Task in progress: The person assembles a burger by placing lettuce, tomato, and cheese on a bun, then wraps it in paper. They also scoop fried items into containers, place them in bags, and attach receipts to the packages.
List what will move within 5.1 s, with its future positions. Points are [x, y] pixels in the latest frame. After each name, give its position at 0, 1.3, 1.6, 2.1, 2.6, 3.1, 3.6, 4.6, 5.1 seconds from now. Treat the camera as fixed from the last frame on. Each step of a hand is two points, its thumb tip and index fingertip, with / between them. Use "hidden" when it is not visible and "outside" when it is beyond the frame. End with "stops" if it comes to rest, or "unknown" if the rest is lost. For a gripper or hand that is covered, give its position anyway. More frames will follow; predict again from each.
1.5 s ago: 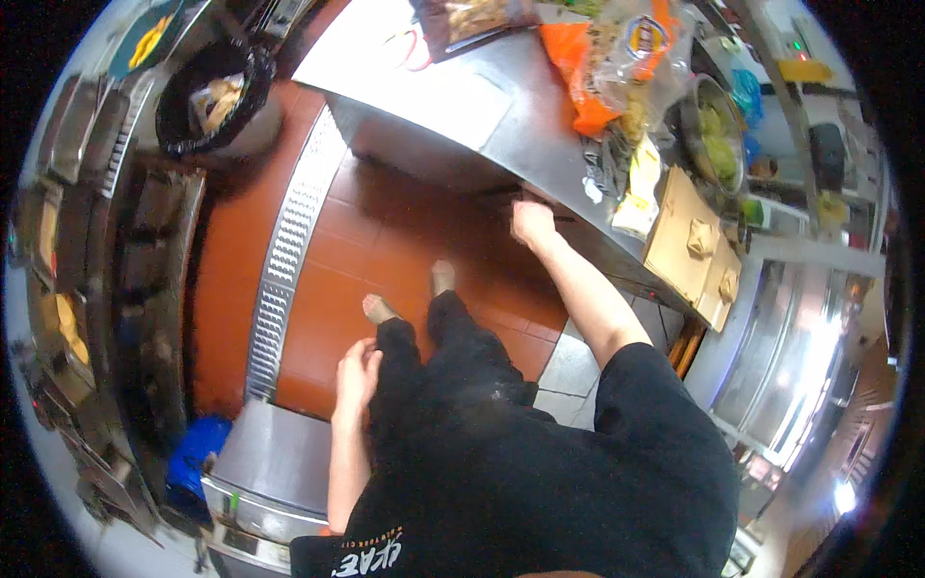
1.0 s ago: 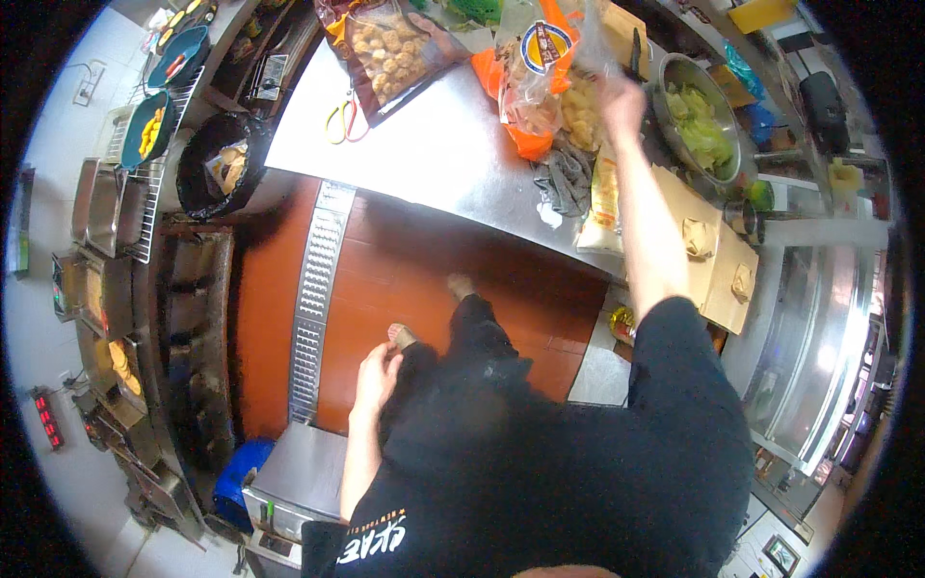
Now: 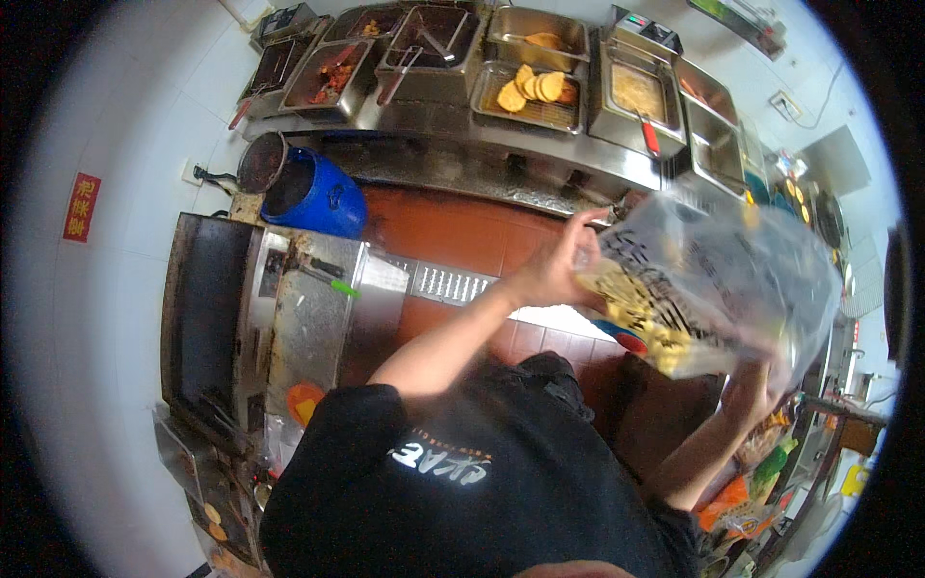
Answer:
clear printed plastic nugget bag: [708, 289] [602, 62] [504, 4] [460, 15] outside outside outside [574, 85] [592, 104]
left hand: [610, 311]/[606, 221] [532, 48]/[519, 42] [480, 51]/[497, 48] [440, 34]/[470, 42] [446, 12]/[472, 21] [432, 8]/[467, 13] [430, 6]/[475, 13] [412, 97]/[400, 103] [410, 95]/[404, 103]
right hand: [764, 358]/[750, 348] [640, 51]/[647, 51] outside outside outside outside outside [631, 46]/[622, 53] [651, 80]/[641, 84]

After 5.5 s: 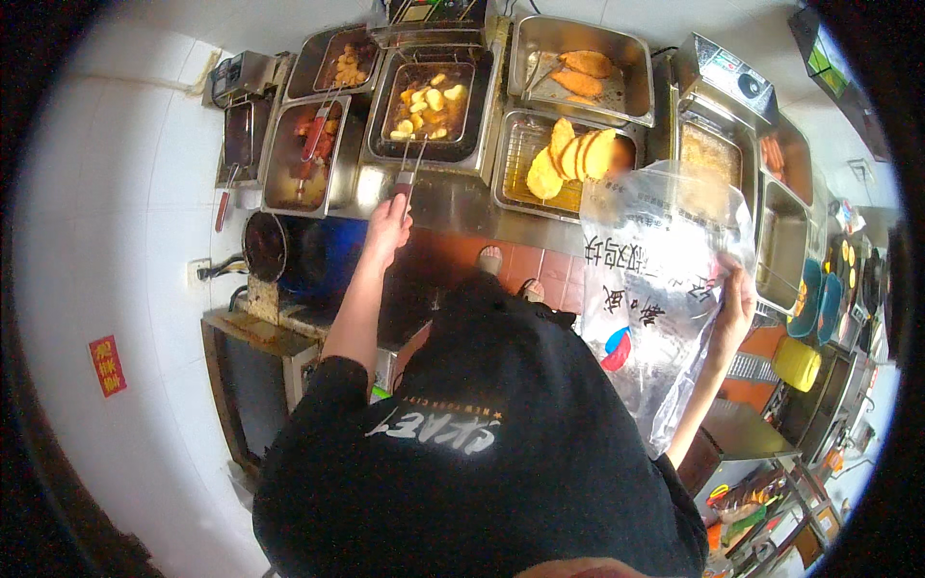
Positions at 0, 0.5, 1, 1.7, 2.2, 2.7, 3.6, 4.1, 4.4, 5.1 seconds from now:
clear printed plastic nugget bag: [662, 289] [701, 319] [728, 347] [746, 344] [743, 298] [743, 298] [743, 298] hidden hidden hidden
burger wrapped in brown paper: hidden hidden hidden hidden hidden [652, 572] [652, 572] [649, 573] [650, 572] outside
left hand: [401, 195]/[410, 208] [383, 153]/[376, 154] outside outside [580, 321]/[578, 307] [659, 367]/[663, 359] [660, 531]/[662, 528] [681, 572]/[683, 571] outside outside
right hand: [740, 271]/[726, 256] [758, 320]/[748, 305] [781, 395]/[780, 372] [745, 383]/[747, 369] [704, 321]/[702, 322] [606, 469]/[591, 465] [617, 563]/[614, 557] [646, 560]/[640, 563] [652, 557]/[650, 557] outside

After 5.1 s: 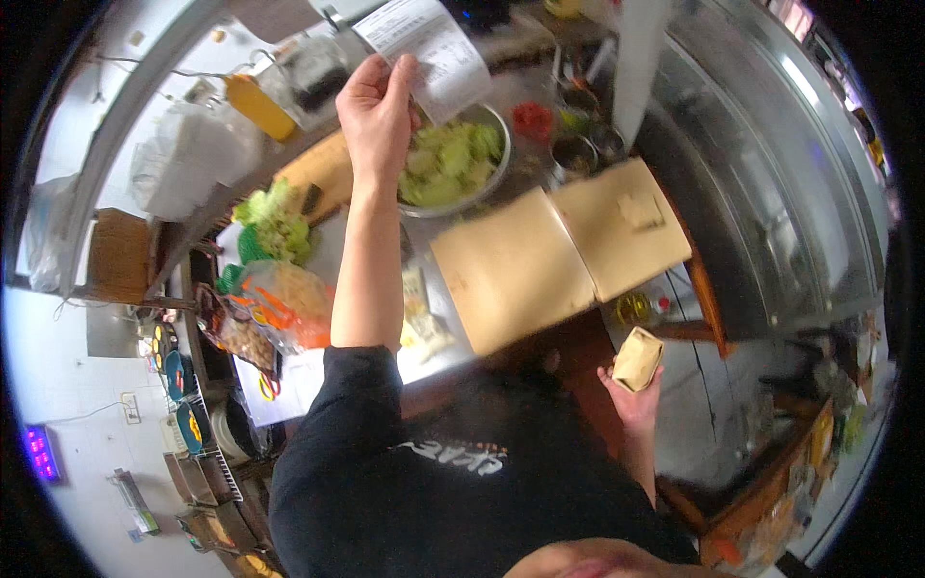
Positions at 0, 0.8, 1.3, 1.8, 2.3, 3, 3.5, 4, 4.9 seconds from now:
burger wrapped in brown paper: [637, 360] [780, 485] [811, 452] [848, 395] [872, 310] [832, 213] [843, 200] stops
white printed receipt: [426, 55] [795, 412] [832, 410] [860, 360] [874, 273] [845, 191] [852, 176] hidden hidden
left hand: [407, 62]/[416, 63] [789, 416]/[792, 400] [841, 395]/[840, 401] [871, 341]/[867, 353] [877, 255]/[877, 264] [845, 181]/[845, 187] [854, 172]/[851, 167] [832, 170]/[829, 174] unknown
right hand: [663, 364]/[636, 344] [770, 501]/[784, 443] [810, 467]/[808, 435] [854, 408]/[843, 386] [879, 319]/[864, 301] [833, 213]/[830, 218] [849, 182]/[843, 185] unknown

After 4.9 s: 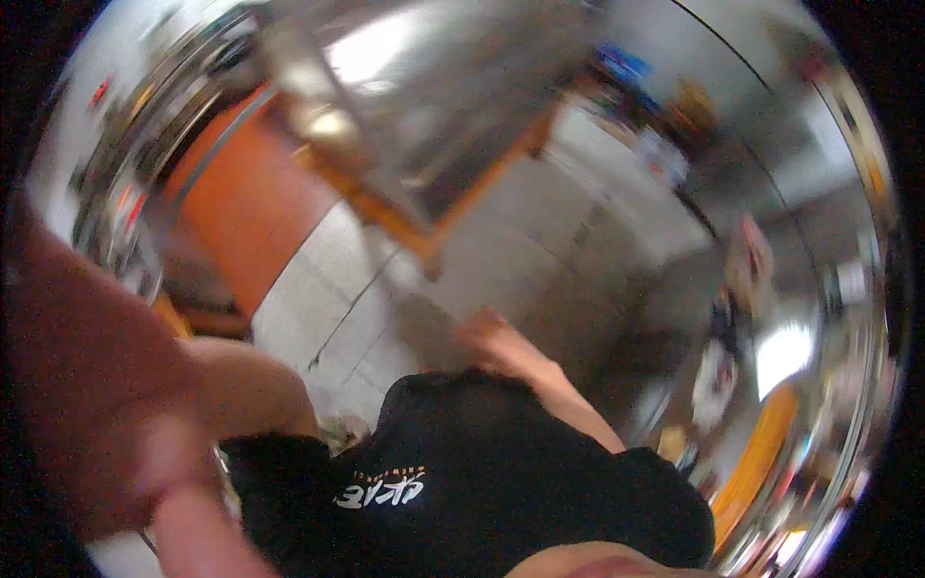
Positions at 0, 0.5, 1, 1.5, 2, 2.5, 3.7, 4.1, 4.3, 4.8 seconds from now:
small white and green paper bag: hidden hidden hidden hidden hidden [184, 4] [211, 13] [221, 9] stops
right hand: [477, 356]/[465, 338] [272, 234]/[274, 237] [230, 148]/[229, 149] [261, 101]/[265, 100] [206, 13]/[210, 13] outside [213, 11]/[214, 12] [217, 7]/[219, 7] stops

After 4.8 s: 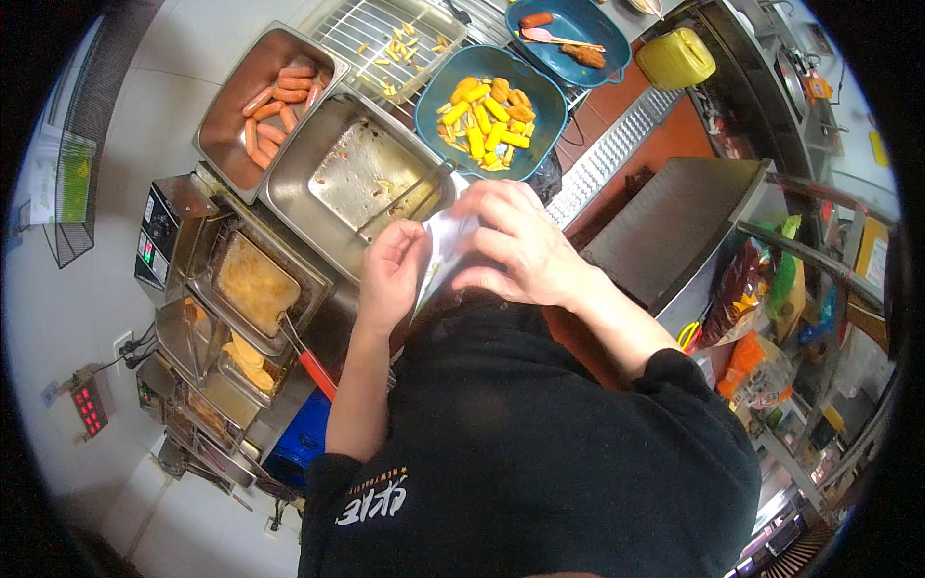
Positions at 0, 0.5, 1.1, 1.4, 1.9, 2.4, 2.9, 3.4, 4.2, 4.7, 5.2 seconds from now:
small white and green paper bag: [442, 253] [419, 225] [378, 192] [390, 180] [377, 195] [384, 189] [371, 208] [364, 219] [359, 292] [413, 513] [498, 534]
yellow fried stick: [516, 140] [516, 140] [493, 140] [450, 148] [391, 181] [395, 177] [367, 196] [360, 208] [359, 276] [405, 506] hidden
yellow fried stick: [494, 136] [494, 136] [494, 136] [494, 136] [474, 133] [450, 131] [389, 201] [381, 213] [376, 273] [407, 493] hidden
pair of yellow fried sticks: hidden hidden hidden hidden hidden hidden [511, 138] [493, 146] [392, 276] [414, 494] hidden
left hand: [425, 236]/[430, 231] [376, 221]/[356, 188] [302, 195]/[366, 165] [319, 183]/[385, 151] [315, 188]/[389, 161] [322, 186]/[384, 158] [318, 191]/[383, 165] [310, 207]/[376, 176] [304, 296]/[339, 264] [395, 508]/[385, 501] [505, 535]/[490, 537]
right hand: [461, 285]/[460, 242] [430, 285]/[418, 260] [500, 140]/[505, 122] [455, 157]/[466, 132] [474, 139]/[474, 120] [442, 141]/[460, 119] [521, 123]/[515, 118] [507, 151]/[491, 148] [400, 297]/[372, 267] [408, 531]/[391, 529] [464, 472]/[461, 470]

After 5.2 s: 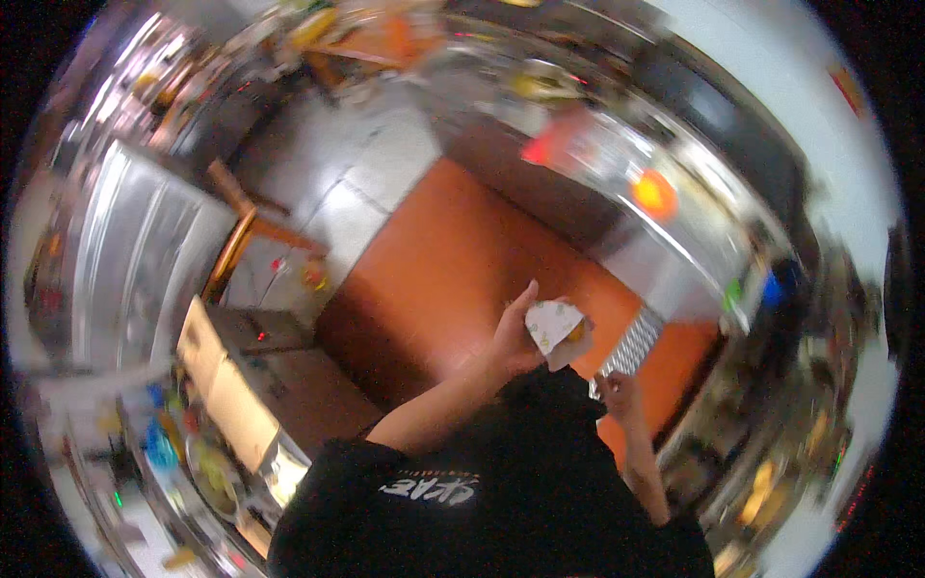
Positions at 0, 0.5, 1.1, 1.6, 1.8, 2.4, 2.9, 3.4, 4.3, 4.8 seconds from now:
small white and green paper bag: [558, 331] [336, 192] [258, 77] [210, 79] [202, 79] [200, 89] stops
silver foil insulated bag: hidden hidden [142, 155] [142, 155] [142, 155] [142, 155] [156, 168] [154, 164] [162, 100] [165, 92]
left hand: [524, 278]/[564, 294] [327, 198]/[346, 184] [260, 87]/[268, 88] [214, 127]/[218, 128] [189, 119]/[193, 120] [162, 143]/[162, 146] [161, 174]/[161, 183] [159, 171]/[160, 176] [162, 117]/[161, 113] [168, 114]/[169, 116]
right hand: [601, 379]/[603, 375] [351, 182]/[328, 174] [264, 70]/[262, 67] [218, 76]/[218, 75] [209, 75]/[211, 74] [206, 85]/[207, 83] [199, 88]/[201, 85] [179, 107]/[179, 107] [177, 100]/[175, 102] [176, 95]/[174, 94]

